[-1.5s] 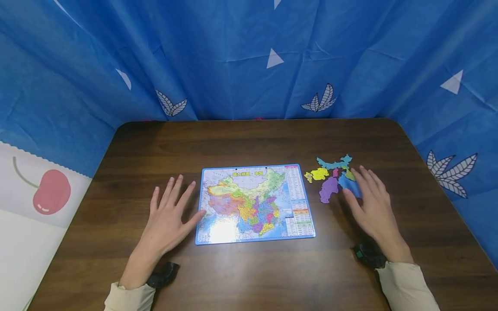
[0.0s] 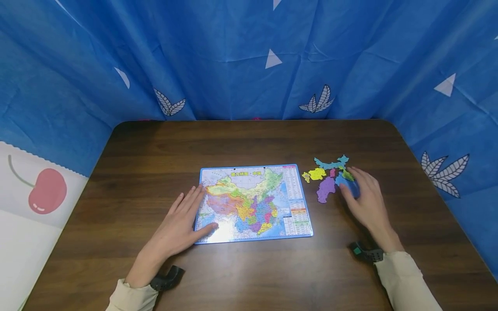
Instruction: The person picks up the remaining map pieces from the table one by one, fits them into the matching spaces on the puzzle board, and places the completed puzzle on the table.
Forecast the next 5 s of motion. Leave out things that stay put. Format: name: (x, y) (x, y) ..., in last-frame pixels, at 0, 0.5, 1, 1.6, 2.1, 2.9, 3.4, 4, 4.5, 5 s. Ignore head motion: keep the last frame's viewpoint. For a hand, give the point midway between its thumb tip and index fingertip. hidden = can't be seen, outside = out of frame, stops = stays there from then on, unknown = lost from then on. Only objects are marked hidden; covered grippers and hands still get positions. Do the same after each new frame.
small magenta puzzle piece: (332, 173) (332, 173) (332, 173) (332, 173) (331, 174) (332, 173) (332, 173) (330, 172) (325, 173) (321, 173)
right hand: (347, 177) (341, 174) (337, 172) (334, 175) (334, 176) (335, 175) (335, 174) (332, 174) (328, 175) (323, 175)

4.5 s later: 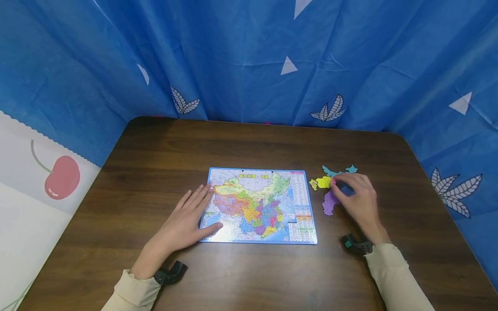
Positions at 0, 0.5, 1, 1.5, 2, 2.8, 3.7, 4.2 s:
small magenta puzzle piece: (333, 181) (329, 181) (325, 181) (323, 179) (321, 176) (315, 175) (307, 175) (303, 176)
right hand: (335, 183) (330, 183) (326, 184) (326, 182) (323, 179) (317, 177) (308, 176) (304, 177)

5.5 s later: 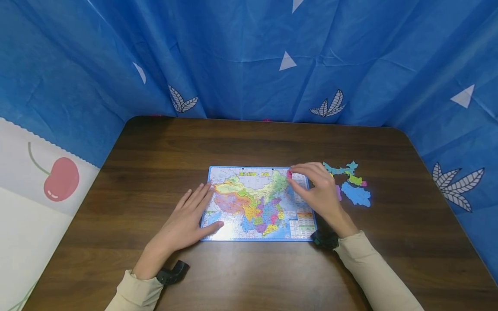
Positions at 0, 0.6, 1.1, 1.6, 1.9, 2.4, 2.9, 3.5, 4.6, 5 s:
small magenta puzzle piece: (289, 175) (285, 176) (281, 178) (278, 180) (274, 185) (273, 185) (271, 187) (270, 190) (268, 194) (267, 196)
right hand: (289, 177) (284, 179) (281, 181) (277, 184) (273, 188) (272, 189) (270, 191) (268, 194) (266, 196) (265, 200)

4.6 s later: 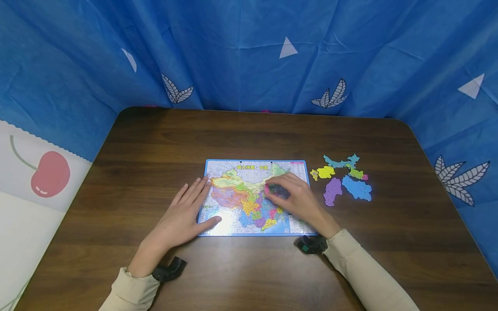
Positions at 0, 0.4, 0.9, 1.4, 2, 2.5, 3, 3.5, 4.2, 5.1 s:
right hand: (265, 192) (264, 196) (264, 199) (263, 203) (263, 204) (276, 189) (281, 189) (285, 189) (290, 189) (300, 190)

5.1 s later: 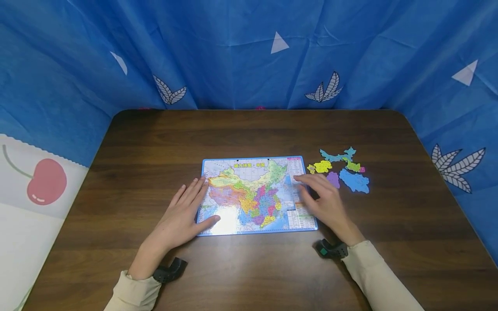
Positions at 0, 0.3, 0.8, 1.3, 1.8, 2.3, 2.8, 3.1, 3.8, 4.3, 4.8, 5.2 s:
right hand: (297, 186) (303, 183) (310, 179) (321, 174) (324, 172) (322, 171) (319, 167) (319, 166) (315, 169) (311, 173) stops

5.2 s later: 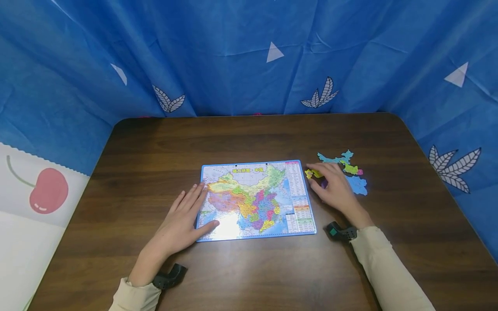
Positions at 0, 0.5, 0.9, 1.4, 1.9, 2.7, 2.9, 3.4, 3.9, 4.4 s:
small pale yellow puzzle piece: (308, 174) (308, 174) (308, 173) (309, 173) (308, 173) (304, 174) (302, 175) (299, 177) (295, 178) (291, 178)
right hand: (309, 174) (309, 174) (310, 173) (310, 174) (310, 174) (305, 176) (303, 177) (299, 179) (296, 181) (292, 182)

